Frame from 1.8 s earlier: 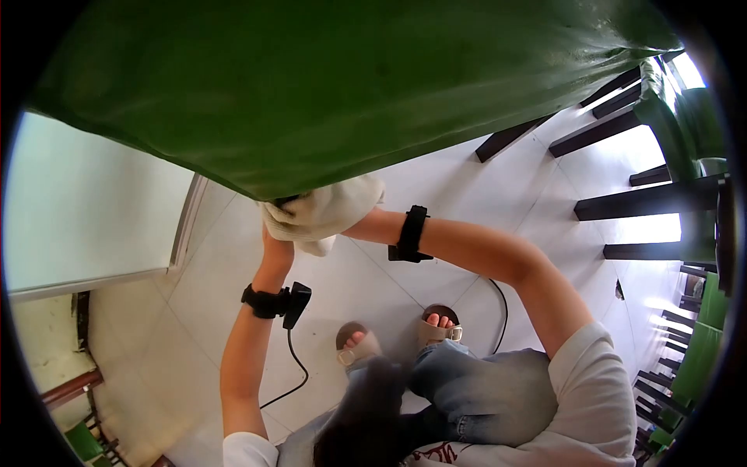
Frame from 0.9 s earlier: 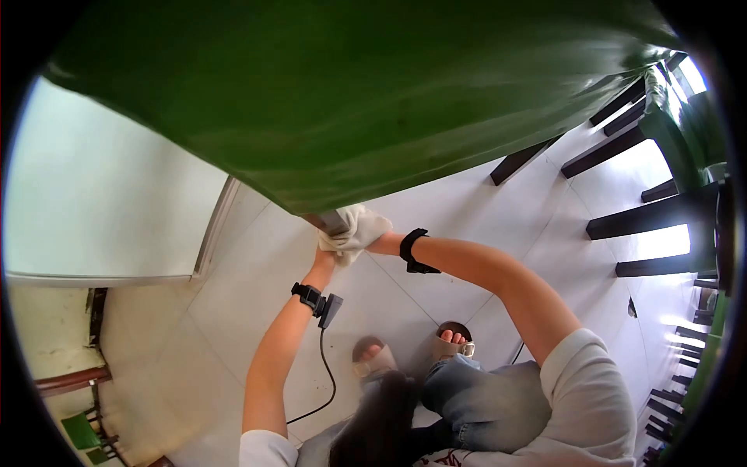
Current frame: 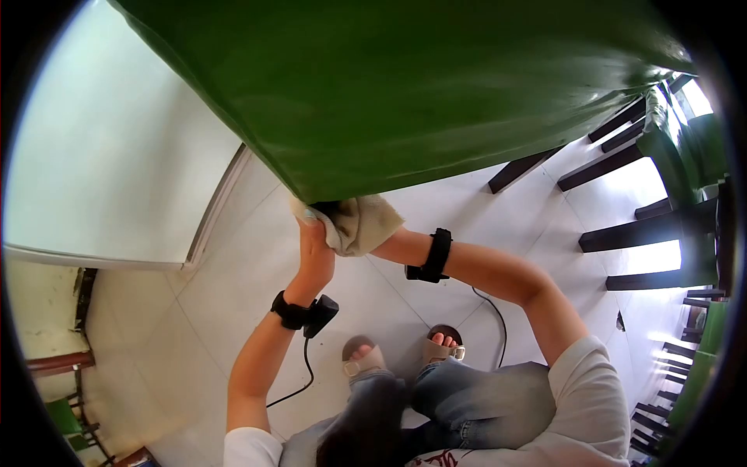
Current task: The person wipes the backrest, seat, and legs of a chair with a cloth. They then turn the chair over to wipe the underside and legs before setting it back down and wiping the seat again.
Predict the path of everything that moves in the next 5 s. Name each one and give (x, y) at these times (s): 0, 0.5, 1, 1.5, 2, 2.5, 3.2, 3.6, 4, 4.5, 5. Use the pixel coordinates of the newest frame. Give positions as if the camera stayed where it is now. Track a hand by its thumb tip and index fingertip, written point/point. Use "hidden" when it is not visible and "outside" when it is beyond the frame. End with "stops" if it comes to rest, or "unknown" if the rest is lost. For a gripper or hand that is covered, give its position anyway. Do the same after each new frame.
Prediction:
off-white cleaning cloth: (357, 223) (358, 228) (372, 258) (422, 247) (445, 233) (537, 198) (537, 202) (577, 267) (597, 312) (447, 287) (378, 251)
green padded chair with dark legs: (385, 99) (385, 99) (385, 99) (385, 99) (385, 99) (378, 73) (460, 71) (490, 101) (490, 128) (461, 109) (461, 109)
left hand: (300, 219)/(306, 192) (330, 234)/(328, 218) (322, 277)/(330, 270) (412, 344)/(408, 328) (290, 222)/(248, 193) (316, 193)/(307, 175) (435, 259)/(403, 214) (542, 281)/(509, 282) (585, 327)/(567, 327) (552, 318)/(549, 308) (423, 331)/(410, 315)
right hand: (323, 226)/(315, 210) (337, 235)/(336, 212) (358, 253)/(361, 229) (410, 266)/(399, 250) (433, 229)/(425, 210) (518, 166)/(510, 140) (571, 114)/(576, 99) (611, 203)/(615, 190) (608, 270)/(610, 259) (478, 271)/(471, 255) (377, 245)/(360, 234)

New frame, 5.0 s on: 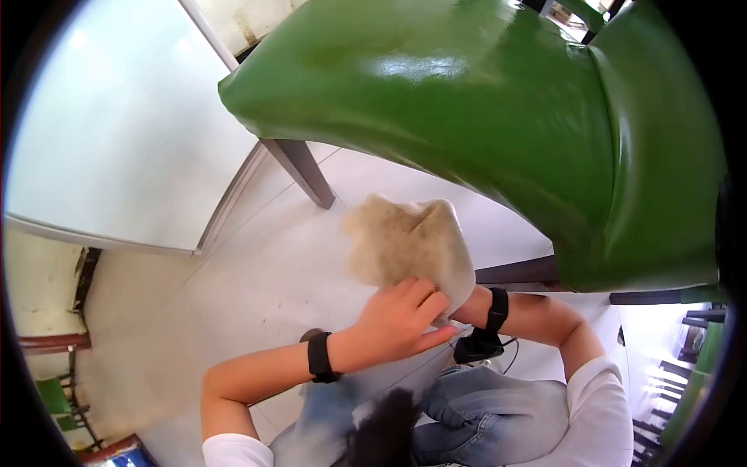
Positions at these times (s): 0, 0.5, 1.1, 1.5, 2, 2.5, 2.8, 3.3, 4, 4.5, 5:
off-white cleaning cloth: (411, 248) (352, 214) (299, 160) (327, 199) (302, 175) (305, 170) (326, 198) (321, 202) (302, 161) (330, 206) (404, 264)
green padded chair with dark legs: (496, 117) (496, 117) (496, 117) (496, 117) (496, 117) (496, 117) (496, 117) (496, 117) (496, 117) (496, 117) (488, 133)
left hand: (447, 327)/(437, 311) (346, 275)/(329, 253) (258, 153)/(263, 137) (301, 195)/(302, 184) (262, 171)/(251, 137) (285, 178)/(286, 147) (304, 202)/(305, 179) (321, 226)/(312, 192) (306, 195)/(287, 159) (283, 189)/(272, 166) (281, 148)/(280, 130)
right hand: (411, 241)/(393, 230) (324, 216)/(335, 189) (279, 159)/(285, 147) (301, 186)/(308, 183) (277, 158)/(270, 145) (288, 181)/(298, 156) (302, 201)/(307, 187) (306, 211)/(311, 199) (286, 180)/(281, 156) (309, 209)/(302, 201) (416, 303)/(416, 267)

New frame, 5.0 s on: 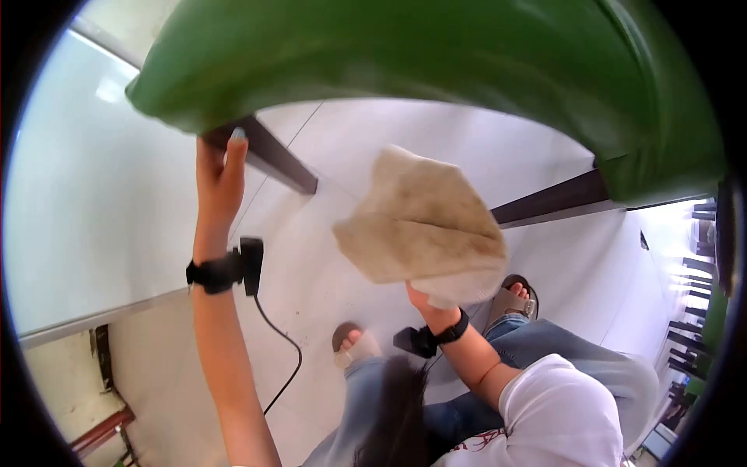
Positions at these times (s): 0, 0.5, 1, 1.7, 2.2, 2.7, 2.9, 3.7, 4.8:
off-white cleaning cloth: (426, 224) (542, 292) (509, 106) (531, 181) (445, 185) (331, 141) (259, 183) (311, 194) (306, 199)
green padded chair with dark legs: (467, 58) (426, 118) (332, 105) (324, 30) (143, 126) stops
left hand: (237, 135)/(231, 115) (297, 329)/(290, 311) (398, 341)/(384, 310) (521, 99)/(511, 79) (401, 260)/(404, 224) (351, 195)/(328, 173) (275, 235)/(280, 228) (278, 216)/(285, 206) (265, 212)/(279, 199)
right hand: (454, 266)/(440, 223) (512, 245)/(505, 213) (491, 64)/(502, 54) (549, 204)/(541, 170) (487, 195)/(457, 168) (297, 152)/(293, 109) (244, 207)/(236, 157) (291, 216)/(290, 191) (300, 215)/(296, 192)

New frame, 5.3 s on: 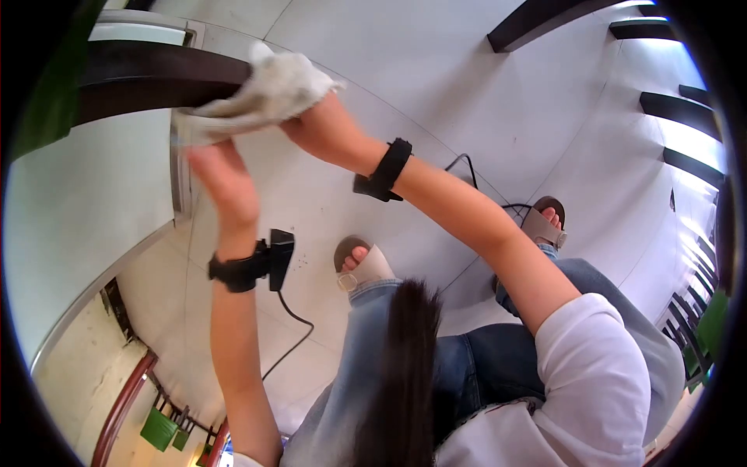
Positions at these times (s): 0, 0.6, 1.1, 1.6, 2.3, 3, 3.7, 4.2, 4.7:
off-white cleaning cloth: (266, 93) (262, 91) (271, 87) (311, 121) (399, 96) (491, 127) hidden hidden hidden
left hand: (182, 158)/(193, 106) (228, 90)/(221, 85) (236, 78)/(244, 85) (310, 149)/(306, 150) (447, 227)/(484, 146) (502, 267)/(569, 195) unknown
right hand: (270, 114)/(262, 93) (267, 148)/(250, 125) (640, 190)/(639, 169) (516, 215)/(488, 183) (500, 135)/(485, 69) (494, 211)/(480, 177) unknown

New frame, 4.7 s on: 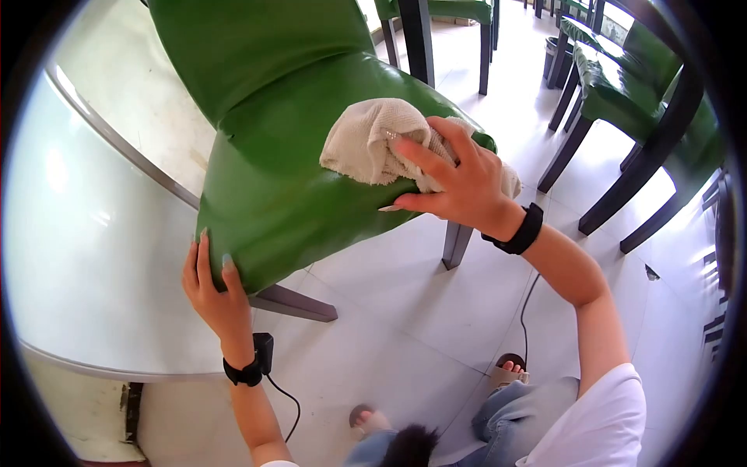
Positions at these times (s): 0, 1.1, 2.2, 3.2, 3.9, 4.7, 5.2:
off-white cleaning cloth: (397, 145) (375, 158) (320, 73) (309, 76) (332, 44) (343, 83) (356, 59)
green padded chair with dark legs: (309, 146) (259, 171) (260, 117) (277, 76) (277, 68) (272, 89) (285, 78)
left hand: (223, 263)/(206, 236) (217, 191)/(210, 185) (221, 141)/(211, 136) (228, 114)/(215, 119) (220, 121)/(210, 137) (219, 119)/(210, 133) (224, 126)/(217, 141)
right hand: (401, 200)/(394, 147) (347, 113)/(343, 88) (334, 86)/(331, 62) (313, 81)/(312, 70) (319, 47)/(333, 46) (315, 87)/(330, 104) (331, 64)/(345, 75)

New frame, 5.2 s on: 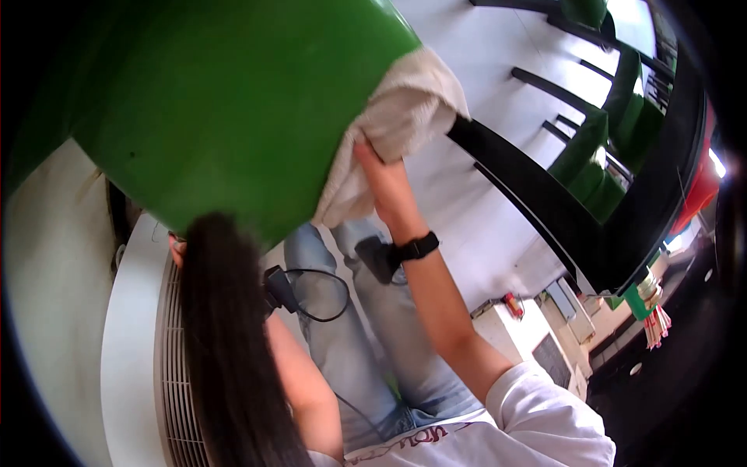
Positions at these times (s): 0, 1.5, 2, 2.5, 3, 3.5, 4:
off-white cleaning cloth: (394, 126) (319, 141) (315, 122) (337, 75) (330, 79) (474, 286) (491, 297)
green padded chair with dark legs: (222, 105) outside outside outside hidden hidden hidden
right hand: (355, 144)/(360, 125) (294, 159)/(292, 141) (319, 111)/(303, 103) (312, 82)/(309, 70) (325, 138)/(343, 115) (459, 306)/(462, 296) (483, 302)/(490, 294)

